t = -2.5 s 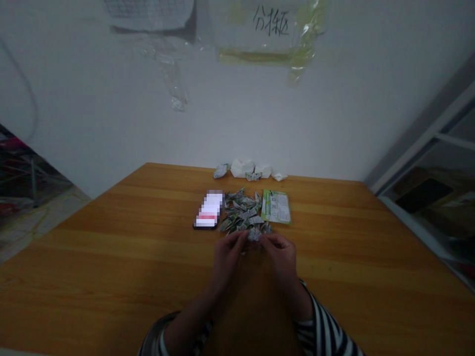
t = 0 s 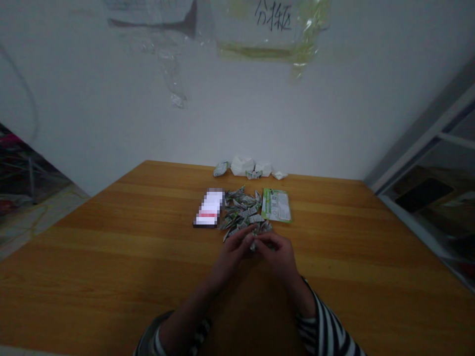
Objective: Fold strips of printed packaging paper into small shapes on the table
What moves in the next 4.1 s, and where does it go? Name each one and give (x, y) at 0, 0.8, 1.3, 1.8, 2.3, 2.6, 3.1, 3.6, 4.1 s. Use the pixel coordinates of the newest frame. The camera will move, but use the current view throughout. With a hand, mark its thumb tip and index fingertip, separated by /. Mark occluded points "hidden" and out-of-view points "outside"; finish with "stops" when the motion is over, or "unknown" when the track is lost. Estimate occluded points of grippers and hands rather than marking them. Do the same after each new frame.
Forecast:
left hand: (253, 237)/(255, 225) (252, 240)/(257, 246) (251, 238)/(255, 245) (254, 239)/(255, 245) (250, 233)/(250, 237) (255, 246)/(246, 247) (249, 249)/(249, 250) (246, 247)/(247, 251) (252, 243)/(245, 239)
right hand: (257, 242)/(255, 240) (253, 245)/(249, 240) (255, 240)/(253, 237) (255, 240)/(257, 241) (270, 230)/(270, 231) (265, 236)/(268, 236) (257, 255)/(253, 238) (260, 244)/(256, 243) (257, 241)/(256, 241)

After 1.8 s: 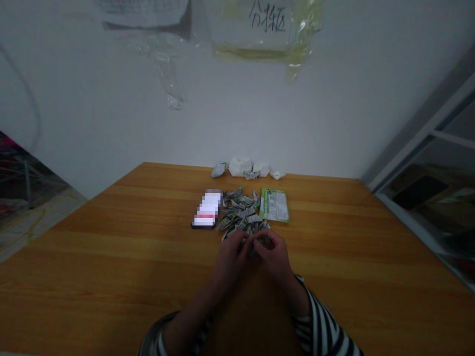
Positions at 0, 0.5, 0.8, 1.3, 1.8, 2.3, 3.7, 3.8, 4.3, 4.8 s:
left hand: (251, 239)/(253, 246) (247, 233)/(248, 237) (253, 246)/(244, 247) (246, 249)/(247, 250) (244, 248)/(245, 251) (250, 244)/(242, 239) (251, 240)/(249, 243) (251, 240)/(249, 244) (253, 244)/(250, 246) (251, 240)/(250, 240)
right hand: (252, 240)/(254, 241) (267, 230)/(267, 231) (262, 236)/(265, 236) (255, 255)/(251, 238) (257, 244)/(253, 243) (255, 241)/(254, 241) (260, 235)/(261, 239) (260, 235)/(262, 237) (257, 255)/(261, 253) (258, 241)/(262, 242)

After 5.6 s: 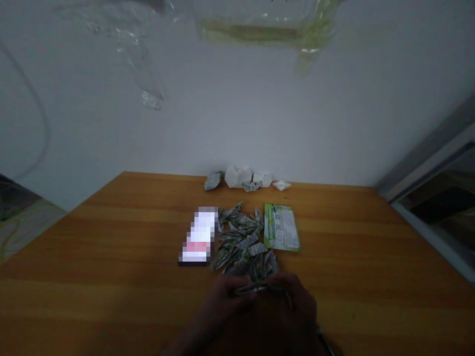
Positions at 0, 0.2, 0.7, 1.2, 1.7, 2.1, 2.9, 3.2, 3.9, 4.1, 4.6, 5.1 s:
folded printed paper strip: (254, 289) (252, 287) (258, 288) (275, 291) (306, 291) (301, 298) (305, 340) hidden hidden hidden hidden hidden
left hand: (257, 293)/(256, 298) (255, 300)/(256, 299) (251, 289)/(252, 306) (242, 272)/(244, 290) (222, 260)/(230, 251) (215, 258)/(218, 242) (218, 262)/(218, 242) (219, 262)/(219, 243) (226, 266)/(228, 248) (228, 266)/(231, 249) (233, 268)/(236, 253) (236, 269)/(240, 256)
right hand: (274, 288)/(268, 282) (274, 290)/(265, 290) (266, 288)/(262, 276) (280, 269)/(270, 261) (298, 257)/(297, 236) (301, 251)/(295, 237) (296, 257)/(288, 241) (302, 256)/(291, 246) (293, 242)/(288, 227) (284, 250)/(278, 236) (284, 250)/(277, 240) (282, 253)/(277, 240)

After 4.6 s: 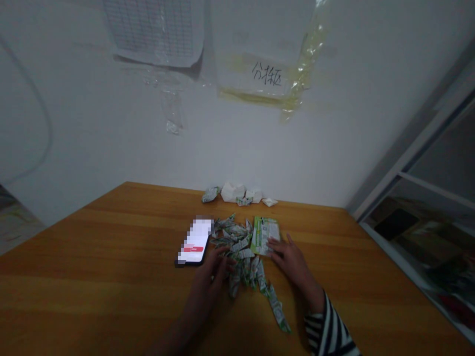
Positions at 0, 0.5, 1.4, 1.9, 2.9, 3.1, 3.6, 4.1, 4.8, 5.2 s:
green and white printed packaging sheet: (266, 235) (266, 235) (234, 279) (246, 268) (246, 270) (246, 270) (245, 271) (248, 274) (242, 272) (238, 264)
left hand: (228, 260)/(230, 251) (230, 261)/(233, 253) (233, 260)/(237, 260) (232, 261)/(245, 264) (235, 263)/(244, 264) (235, 262)/(244, 265) (234, 263)/(241, 265) (235, 268)/(238, 266) (245, 279)/(237, 263) (230, 257)/(228, 249)
right hand: (270, 255)/(264, 246) (268, 257)/(264, 246) (250, 305)/(240, 298) (262, 267)/(261, 281) (261, 272)/(265, 290) (261, 273)/(267, 290) (259, 273)/(269, 288) (250, 277)/(254, 269) (250, 278)/(256, 268) (247, 284)/(252, 256)

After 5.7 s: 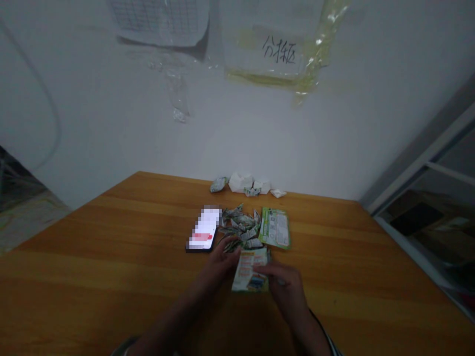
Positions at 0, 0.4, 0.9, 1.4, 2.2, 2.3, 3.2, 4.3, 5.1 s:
green and white printed packaging sheet: (251, 270) (259, 261) (256, 258) (255, 256) (252, 271) (252, 268) (250, 279) (243, 294) (250, 279)
left hand: (244, 250)/(242, 236) (247, 268)/(253, 260) (250, 259)/(245, 258) (250, 259)/(255, 259) (248, 257)/(249, 257) (248, 254)/(247, 257) (246, 263)/(247, 271) (252, 272)/(251, 259) (252, 265)/(247, 275)
right hand: (264, 274)/(254, 273) (269, 269)/(263, 264) (262, 264)/(273, 282) (260, 262)/(271, 278) (257, 265)/(255, 280) (257, 263)/(253, 276) (257, 264)/(249, 255) (254, 297)/(253, 284) (252, 275)/(253, 277)

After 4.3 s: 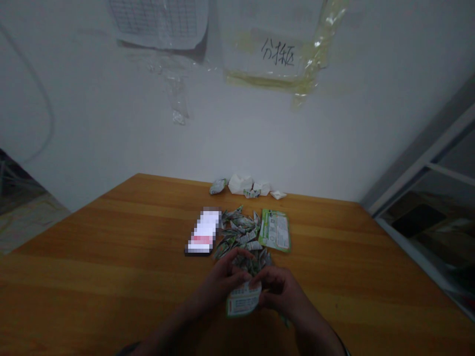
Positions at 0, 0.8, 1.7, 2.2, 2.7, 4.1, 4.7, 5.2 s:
green and white printed packaging sheet: (243, 298) (250, 283) (248, 281) (249, 279) (251, 278) (252, 272) (249, 272) (254, 272)
left hand: (252, 275)/(251, 262) (252, 268)/(247, 278) (246, 261)/(244, 272) (244, 263)/(244, 272) (245, 266)/(246, 273) (256, 277)/(258, 267) (254, 280)/(253, 264) (256, 269)/(255, 270)
right hand: (255, 301)/(254, 287) (252, 278)/(254, 280) (254, 272)/(250, 280) (254, 272)/(255, 273) (255, 270)/(259, 269) (262, 270)/(263, 273) (261, 268)/(262, 270) (263, 267)/(264, 267)

